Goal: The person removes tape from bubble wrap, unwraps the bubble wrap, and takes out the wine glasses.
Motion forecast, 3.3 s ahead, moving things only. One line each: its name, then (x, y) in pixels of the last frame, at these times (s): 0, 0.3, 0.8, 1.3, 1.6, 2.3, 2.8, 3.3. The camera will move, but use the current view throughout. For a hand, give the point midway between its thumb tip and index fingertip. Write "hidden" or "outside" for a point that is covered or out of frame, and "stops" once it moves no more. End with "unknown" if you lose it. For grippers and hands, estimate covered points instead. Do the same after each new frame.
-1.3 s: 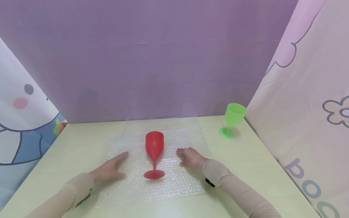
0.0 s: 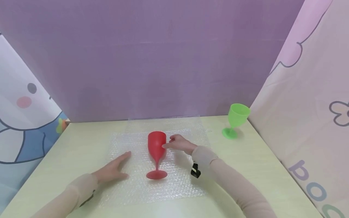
red plastic wine glass: (157, 151) (157, 151) (156, 151) (155, 151) (156, 151) (165, 146) (183, 139) hidden
right hand: (166, 143) (159, 141) (152, 140) (152, 141) (153, 141) (163, 135) (181, 128) unknown

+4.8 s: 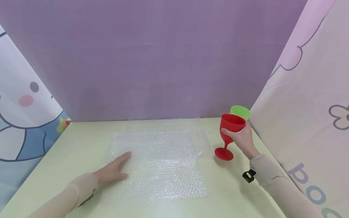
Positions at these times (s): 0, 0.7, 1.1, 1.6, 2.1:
red plastic wine glass: (230, 134) (234, 136) (236, 135) (239, 135) hidden
right hand: (230, 124) (234, 127) (238, 127) (241, 127) unknown

